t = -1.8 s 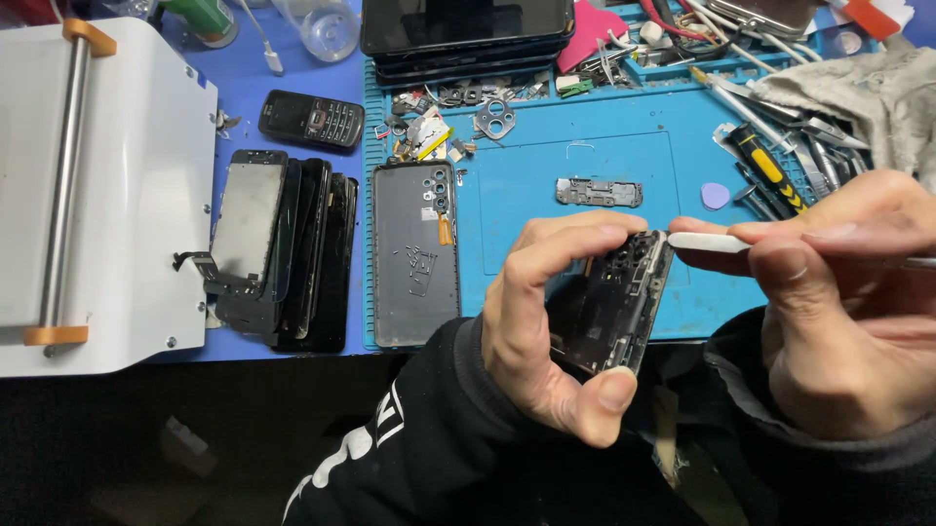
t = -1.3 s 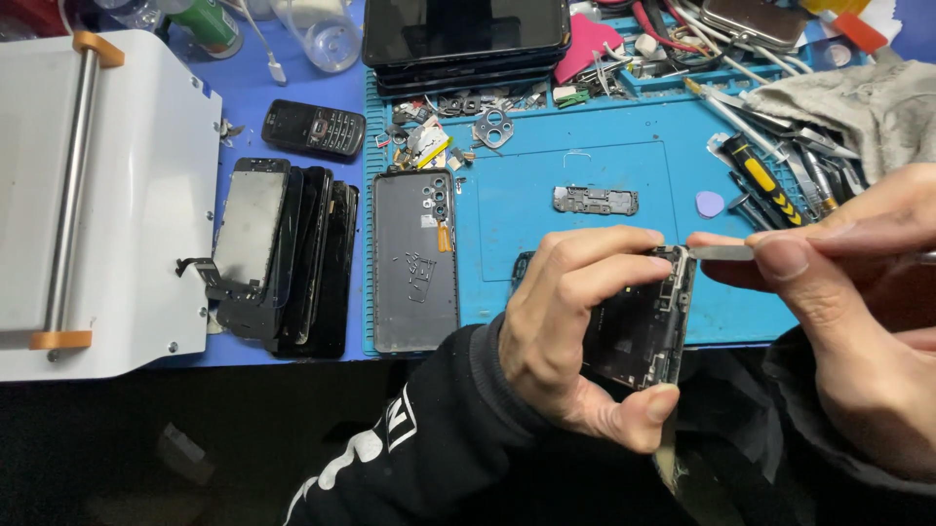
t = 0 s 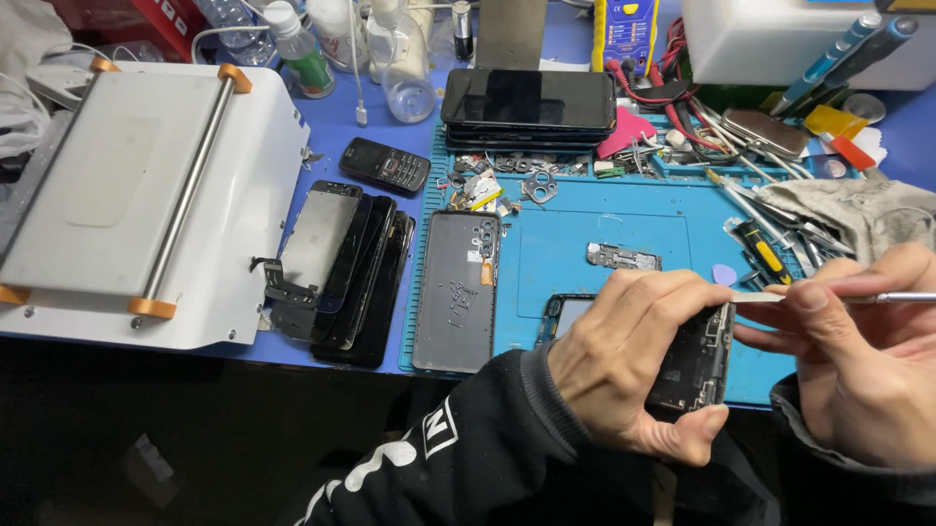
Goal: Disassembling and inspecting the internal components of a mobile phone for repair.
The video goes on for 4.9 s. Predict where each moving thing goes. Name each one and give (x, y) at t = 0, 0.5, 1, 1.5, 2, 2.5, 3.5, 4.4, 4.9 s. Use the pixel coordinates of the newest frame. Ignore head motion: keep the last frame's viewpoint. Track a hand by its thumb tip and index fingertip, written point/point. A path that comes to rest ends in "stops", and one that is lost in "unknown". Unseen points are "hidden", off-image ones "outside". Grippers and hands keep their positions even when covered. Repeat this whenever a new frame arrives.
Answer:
opened smartphone body: (651, 348) (655, 346) (656, 343) (659, 344) (677, 332) (680, 334) (673, 349) (662, 341) (607, 337)
metal pry tool: (851, 298) (854, 314) (856, 332) (869, 329) (861, 335) (856, 324) (846, 352) (864, 355) (846, 374)
black motherboard cover: (698, 358) (699, 362) (700, 358) (702, 358) (695, 341) (698, 341) (700, 352) (723, 360) (708, 360)
left hand: (722, 415)/(706, 295) (724, 413)/(714, 299) (717, 409)/(714, 288) (717, 411)/(712, 295) (684, 385)/(699, 278) (690, 386)/(706, 276) (696, 395)/(706, 300) (751, 422)/(718, 291) (735, 423)/(738, 312)
right hand: (814, 289)/(845, 304) (814, 298)/(827, 326) (819, 310)/(831, 339) (860, 320)/(856, 326) (831, 318)/(831, 320) (820, 313)/(811, 339) (793, 332)/(829, 350) (828, 350)/(852, 356) (797, 354)/(825, 373)

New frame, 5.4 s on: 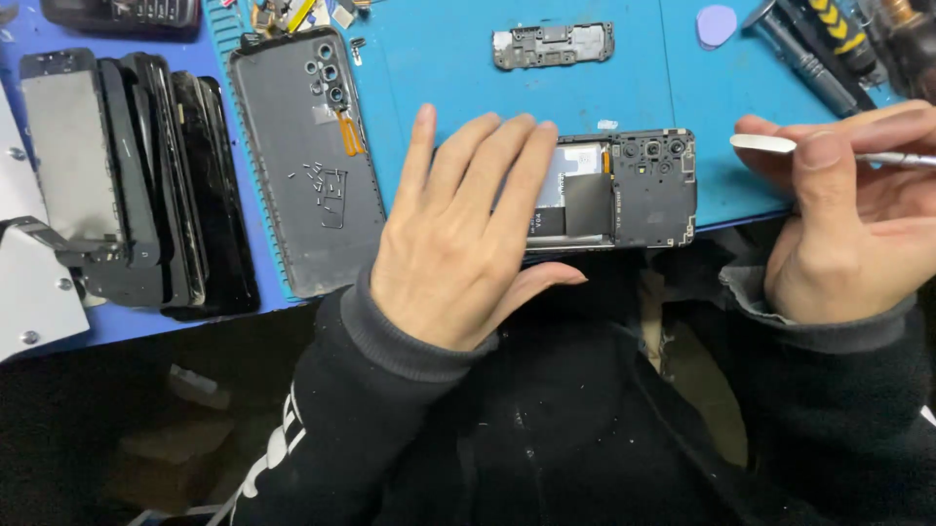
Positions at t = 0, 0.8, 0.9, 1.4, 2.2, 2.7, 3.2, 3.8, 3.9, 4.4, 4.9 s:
opened smartphone body: (563, 190) (572, 173) (568, 177) (553, 202) (558, 217) (543, 187) (520, 192) (532, 199) stops
metal pry tool: (863, 156) (837, 166) (843, 159) (849, 150) (847, 154) (851, 155) (849, 148) (838, 178) (835, 183) (819, 199) (817, 198)
black motherboard cover: (652, 187) (648, 166) (647, 171) (634, 195) (629, 204) (623, 186) (641, 182) hidden hidden hidden hidden
left hand: (576, 283)/(543, 123) (606, 232)/(584, 143) (602, 240)/(581, 146) (581, 270)/(569, 137) (559, 292)/(559, 143) (511, 186)/(586, 101) (633, 249)/(603, 140) (593, 180)/(636, 135) (593, 182)/(639, 133) (596, 180)/(634, 134) (595, 186)/(640, 145)
right hand: (814, 139)/(837, 153) (799, 147)/(822, 153) (804, 139)/(834, 145) (795, 132)/(828, 145) (792, 132)/(817, 142) (791, 138)/(818, 147) (780, 134)/(834, 123) (813, 172)/(828, 162) (813, 177)/(835, 163) (809, 186)/(817, 177) (805, 180)/(802, 192)

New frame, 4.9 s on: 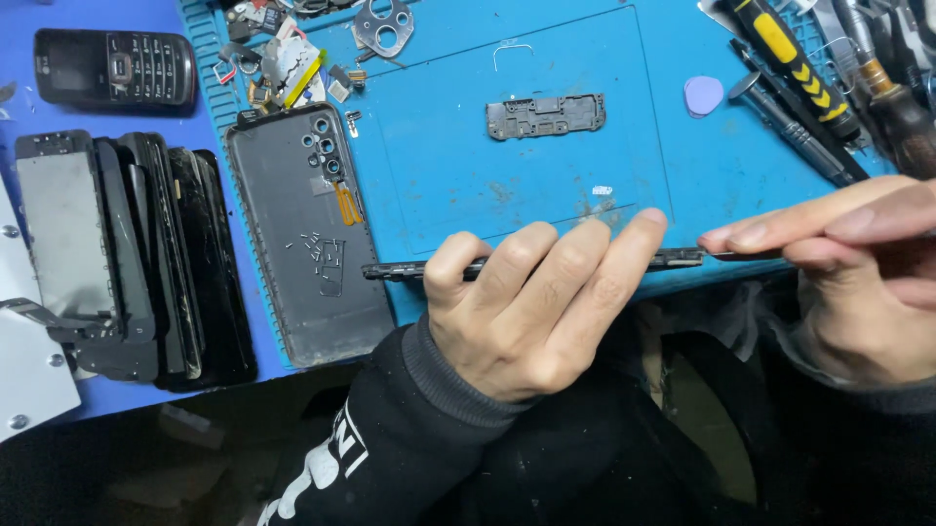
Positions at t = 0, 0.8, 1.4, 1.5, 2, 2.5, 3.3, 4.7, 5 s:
opened smartphone body: (532, 266) (533, 269) (531, 256) (530, 256) (528, 255) (532, 254) (532, 255) (525, 232) (528, 254)
metal pry tool: (841, 250) (807, 126) (858, 205) (864, 201) (850, 213) (851, 203) (794, 93) (739, 52) (838, 165)
left hand: (600, 249)/(650, 211) (591, 255)/(648, 210) (599, 230)/(640, 190) (599, 231)/(643, 188) (602, 228)/(640, 185) (601, 231)/(646, 181) (594, 238)/(648, 184) (620, 294)/(584, 163) (605, 260)/(572, 188)
right hand: (829, 231)/(824, 240) (756, 165)/(768, 143) (849, 180)/(834, 189) (858, 182)/(836, 184) (813, 198)/(835, 187) (778, 192)/(750, 193) (743, 134)/(759, 108) (710, 75)/(717, 56) (832, 177)/(786, 171)

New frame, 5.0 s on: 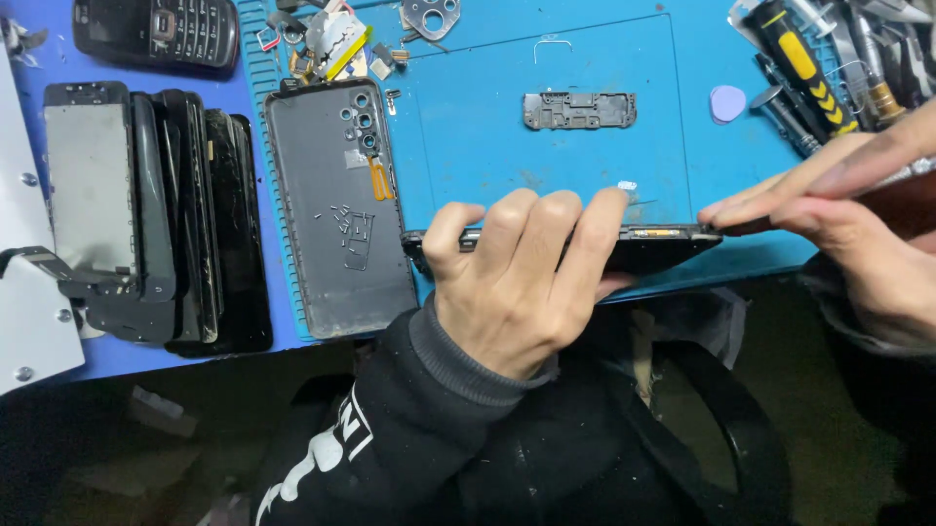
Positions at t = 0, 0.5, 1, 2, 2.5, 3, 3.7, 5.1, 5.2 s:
opened smartphone body: (562, 247) (566, 256) (565, 256) (582, 238) (578, 232) (581, 233) (582, 230) (571, 250) (572, 249)
metal pry tool: (841, 196) (849, 195) (854, 213) (891, 129) (909, 190) (911, 187) (917, 193) (791, 108) (783, 103)
left hand: (633, 259)/(611, 187) (581, 229)/(623, 195) (585, 235)/(618, 203) (651, 295)/(650, 193) (645, 299)/(651, 200) (650, 297)/(653, 195) (652, 291)/(657, 192) (644, 281)/(637, 191) (640, 283)/(631, 198)
right hand: (835, 207)/(794, 198) (811, 200)/(813, 176) (819, 248)/(805, 201) (792, 174)/(822, 159) (809, 193)/(868, 180) (818, 189)/(876, 176) (797, 200)/(838, 194) (730, 179)/(747, 168) (725, 178)/(740, 167)

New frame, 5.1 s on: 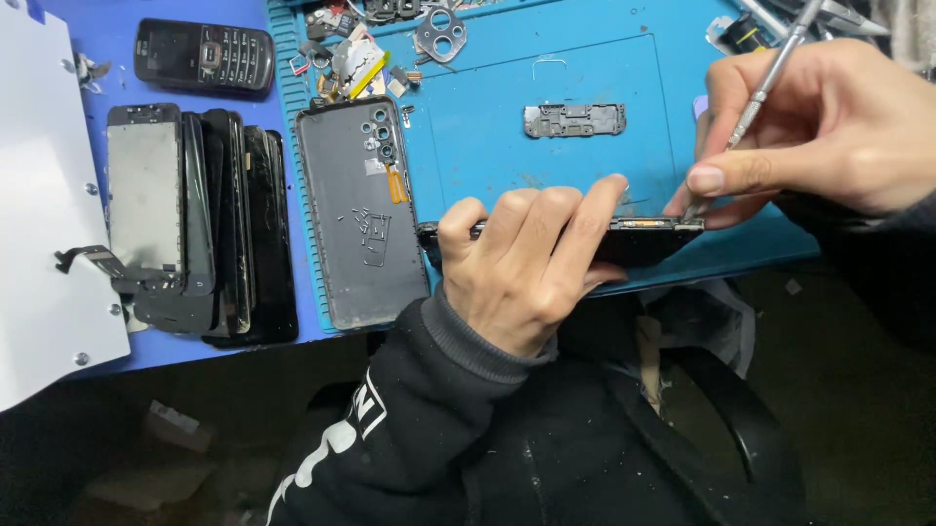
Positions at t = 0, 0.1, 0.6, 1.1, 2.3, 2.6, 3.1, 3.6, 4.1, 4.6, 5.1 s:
opened smartphone body: (562, 240) (563, 239) (564, 247) (563, 245) (549, 202) (545, 215) stops
metal pry tool: (753, 105) (746, 102) (737, 104) (745, 94) (786, 240) (805, 258) (828, 269) (816, 279) (815, 265) (802, 263) (733, 175)
black motherboard cover: hidden hidden hidden (654, 245) (627, 197) (630, 212) stops
left hand: (625, 256)/(612, 172) (622, 260)/(608, 179) (623, 274)/(611, 181) (629, 286)/(606, 154) (614, 272)/(582, 130) (619, 275)/(584, 157) (634, 279)/(579, 169) (651, 284)/(575, 176) (652, 283)/(568, 179) (655, 265)/(571, 169) (669, 275)/(571, 161)
right hand: (706, 172)/(721, 162) (701, 172)/(715, 162) (694, 176)/(703, 168) (695, 163)/(707, 156) (723, 255)/(686, 208) (739, 281)/(699, 227) (748, 308)/(701, 248) (743, 327)/(694, 252) (772, 315)/(691, 251) (732, 313)/(687, 232) (680, 252)/(663, 128)

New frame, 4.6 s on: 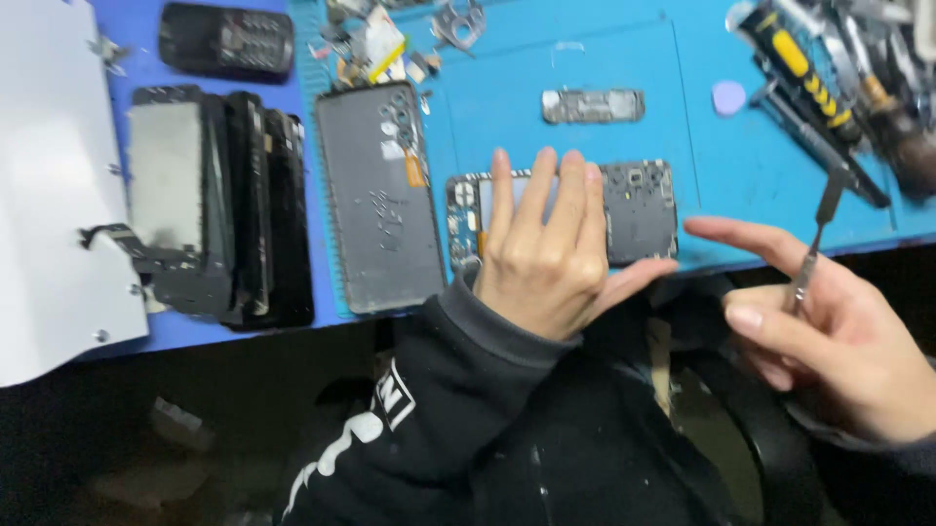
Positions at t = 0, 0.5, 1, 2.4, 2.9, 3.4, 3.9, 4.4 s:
metal pry tool: (810, 263) (742, 176) (761, 147) (803, 181) (844, 155) outside outside outside
black motherboard cover: (639, 212) (639, 212) (639, 212) (650, 174) (679, 167) (746, 131) (750, 113) (751, 101)
left hand: (664, 264)/(582, 169) (678, 273)/(582, 160) (680, 273)/(569, 166) (664, 260)/(586, 164) (670, 253)/(592, 154) (650, 239)/(607, 121) (630, 225)/(620, 135) (619, 205)/(598, 97)
right hand: (740, 311)/(696, 233) (688, 252)/(673, 130) (700, 248)/(690, 117) (694, 221)/(707, 153) (728, 198)/(741, 160) (780, 163)/(805, 132) (789, 150)/(817, 124) (787, 140)/(821, 101)

